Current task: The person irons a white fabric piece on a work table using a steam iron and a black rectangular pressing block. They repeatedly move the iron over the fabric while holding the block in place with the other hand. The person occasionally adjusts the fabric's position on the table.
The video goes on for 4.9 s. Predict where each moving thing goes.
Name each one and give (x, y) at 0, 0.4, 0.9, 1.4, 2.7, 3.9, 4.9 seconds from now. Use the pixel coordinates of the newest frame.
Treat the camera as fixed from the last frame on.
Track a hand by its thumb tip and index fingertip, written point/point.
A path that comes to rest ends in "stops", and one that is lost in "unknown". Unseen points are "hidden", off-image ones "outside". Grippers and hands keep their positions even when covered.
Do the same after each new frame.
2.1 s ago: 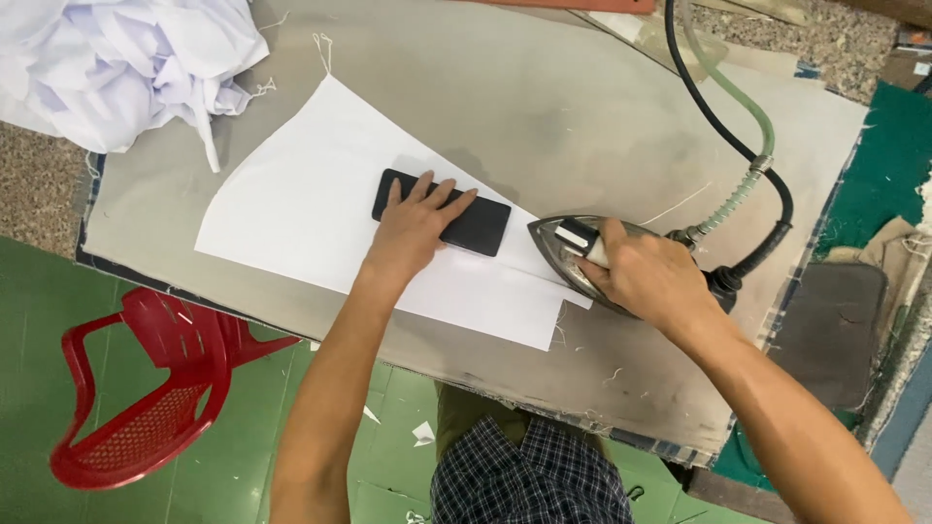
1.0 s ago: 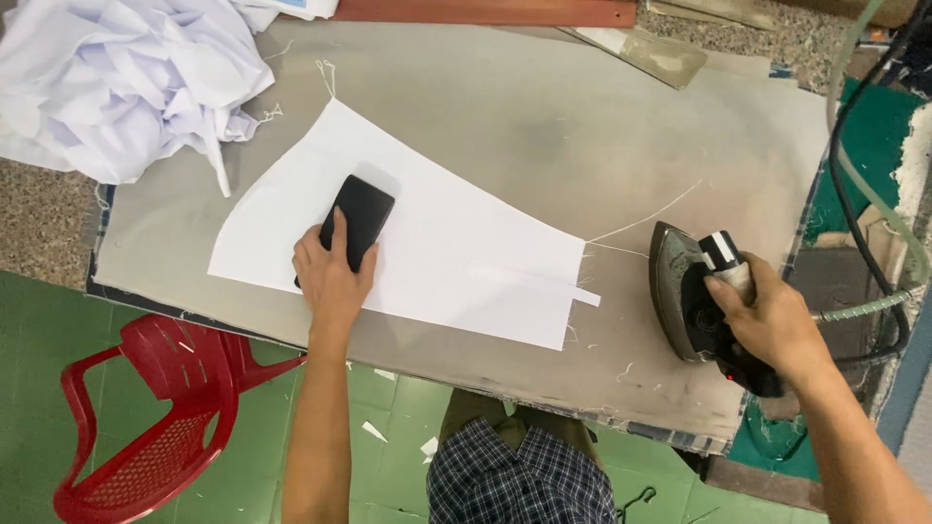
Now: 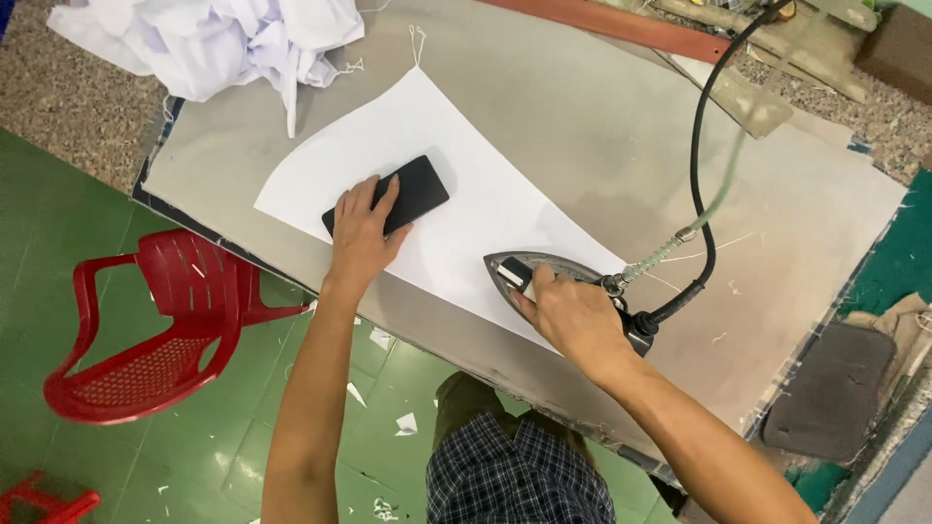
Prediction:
steam iron: (565, 298) (625, 327) (674, 361) (730, 382) (729, 374) (375, 256) (521, 317)
black rectangular pressing block: (387, 201) (424, 234) (513, 255) (581, 288) (614, 265) (270, 185) (391, 250)
left hand: (410, 223)/(397, 180) (432, 262)/(444, 208) (506, 282)/(540, 243) (559, 307)/(612, 276) (578, 277)/(646, 256) (282, 216)/(298, 162) (380, 280)/(425, 241)
right hand: (521, 303)/(550, 298) (583, 329)/(608, 326) (632, 358)/(657, 351) (730, 389)/(774, 361) (726, 368)/(759, 347) (322, 260)/(353, 243) (485, 326)/(506, 307)

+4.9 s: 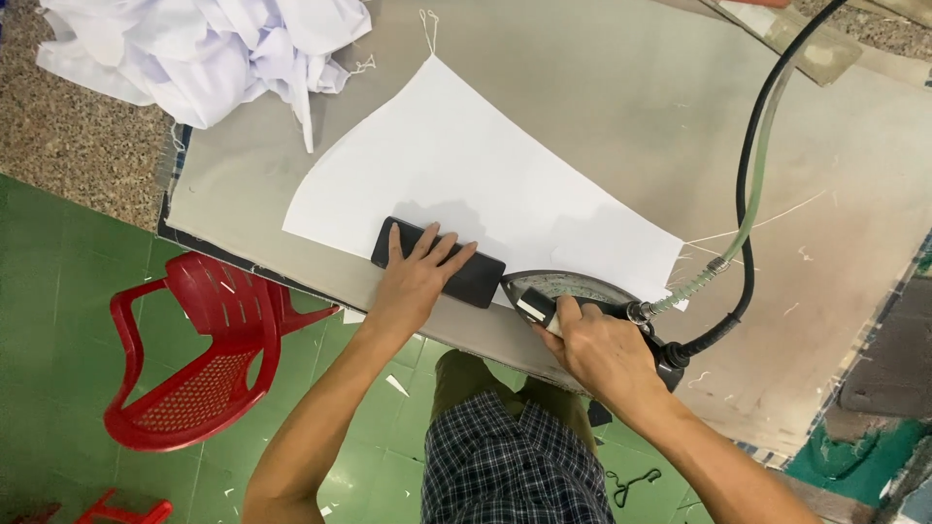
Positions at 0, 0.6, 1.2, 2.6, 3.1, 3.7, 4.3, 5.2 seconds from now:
steam iron: (587, 320) (653, 342) (756, 387) (782, 250) (776, 250) (780, 250) (791, 251) (443, 212)
black rectangular pressing block: (438, 263) (497, 273) (594, 303) (746, 123) stops
left hand: (429, 293)/(471, 248) (492, 305)/(536, 260) (579, 335)/(640, 288) (550, 248)/(556, 223) unknown
right hand: (549, 334)/(568, 311) (614, 356)/(638, 333) (721, 400)/(752, 370) (790, 207)/(824, 228) (783, 211)/(824, 230) (787, 211)/(825, 230) (783, 217)/(826, 234) (396, 223)/(418, 174)

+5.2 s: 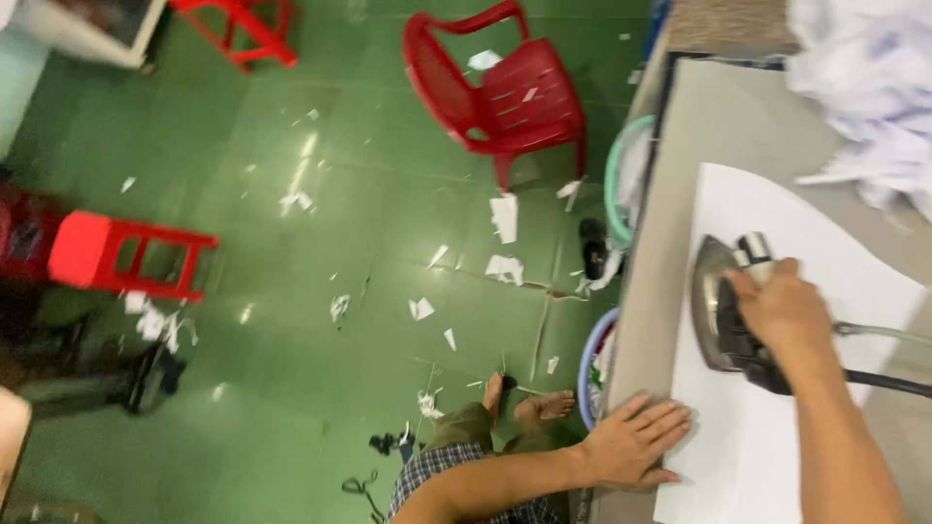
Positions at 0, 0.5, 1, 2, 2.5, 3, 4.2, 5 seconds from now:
steam iron: (740, 309) (828, 359) outside outside outside outside outside (884, 305)
black rectangular pressing block: outside outside outside outside outside outside (725, 209) (783, 216)
left hand: (675, 480)/(690, 423) (702, 361)/(686, 319) (718, 375)/(717, 313) (825, 283)/(890, 269) (829, 247)/(883, 227) (751, 238)/(801, 212) (742, 173)/(750, 225) (759, 248)/(798, 246)

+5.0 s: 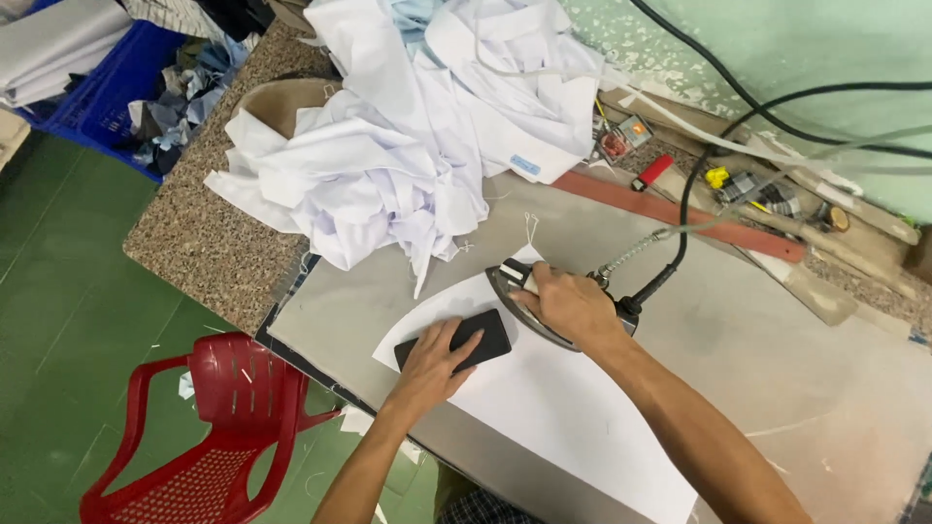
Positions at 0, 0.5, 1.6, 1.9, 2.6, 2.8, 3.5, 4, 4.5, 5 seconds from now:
steam iron: (553, 304) (541, 262) (538, 281) (574, 319) (591, 321) (591, 320) (600, 334) (705, 415) (727, 436) (684, 403)
black rectangular pressing block: (453, 346) (453, 336) (459, 336) (462, 339) (514, 275) (513, 275) (510, 271) (516, 275) (516, 275) (483, 302)
left hand: (475, 367)/(484, 338) (484, 362)/(481, 321) (483, 360)/(480, 320) (478, 361)/(482, 322) (523, 279)/(531, 260) (523, 278)/(532, 259) (528, 281)/(528, 250) (532, 285)/(531, 253) (533, 289)/(532, 254) (503, 319)/(502, 279)
right hand: (520, 300)/(544, 285) (510, 247)/(534, 241) (513, 247)/(539, 252) (559, 285)/(581, 297) (580, 287)/(599, 303) (578, 287)/(599, 302) (587, 303)/(611, 314) (688, 407)/(713, 397) (713, 434)/(737, 421) (663, 407)/(685, 391)

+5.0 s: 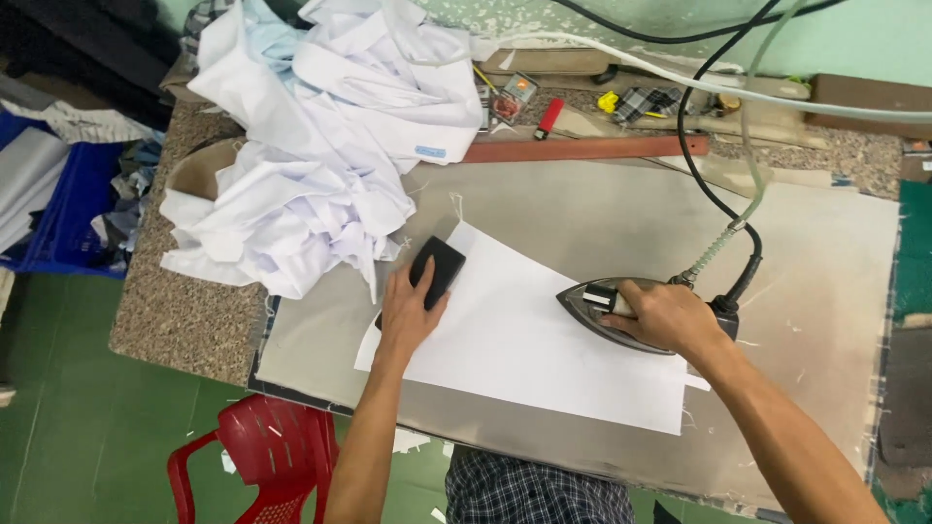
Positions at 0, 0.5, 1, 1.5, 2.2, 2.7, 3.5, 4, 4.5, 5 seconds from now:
steam iron: (638, 314) (466, 277) (532, 283) (661, 320) (833, 360) (833, 355) (833, 355) (833, 355) (834, 358) (777, 338)
black rectangular pressing block: (422, 285) (372, 341) (405, 333) (514, 298) (684, 282) (667, 236) (667, 236) (667, 236) (664, 237) (471, 346)
left hand: (449, 295)/(435, 259) (408, 352)/(390, 319) (431, 347)/(426, 315) (513, 320)/(534, 282) (670, 310)/(708, 278) (634, 378)/(629, 332) (353, 320)/(333, 295) (477, 313)/(468, 292) (655, 262)/(687, 231) (495, 359)/(481, 325)
right hand: (609, 323)/(626, 302) (422, 285)/(435, 265) (491, 278)/(517, 267) (641, 306)/(666, 302) (864, 342)/(898, 336) (721, 371)/(754, 343) (596, 358)/(612, 326) (735, 369)/(770, 350) (874, 391)/(904, 353) (765, 316)/(789, 297)

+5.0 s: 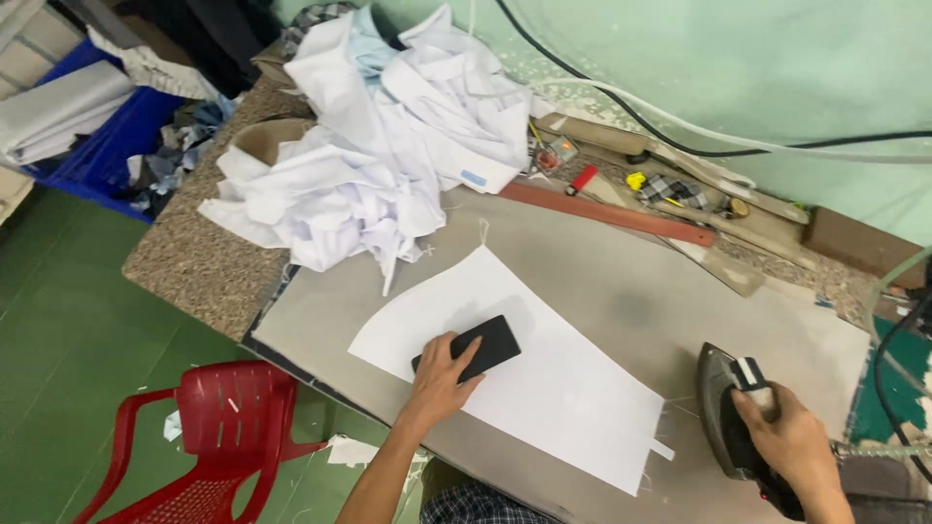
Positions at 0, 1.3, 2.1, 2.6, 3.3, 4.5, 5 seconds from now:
steam iron: (743, 422) (417, 284) (476, 304) (650, 385) (789, 423) stops
black rectangular pressing block: (466, 354) (384, 348) (394, 350) (519, 329) (663, 308) stops
left hand: (484, 373)/(480, 338) (405, 365)/(393, 333) (411, 367)/(406, 335) (522, 355)/(537, 324) (633, 358)/(653, 331) (436, 312)/(435, 280) (462, 315)/(457, 278)
right hand: (736, 394)/(760, 384) (374, 292)/(393, 272) (440, 293)/(459, 281) (631, 365)/(648, 358) (811, 410)/(847, 412) (537, 414)/(563, 405) (536, 416)/(560, 405)

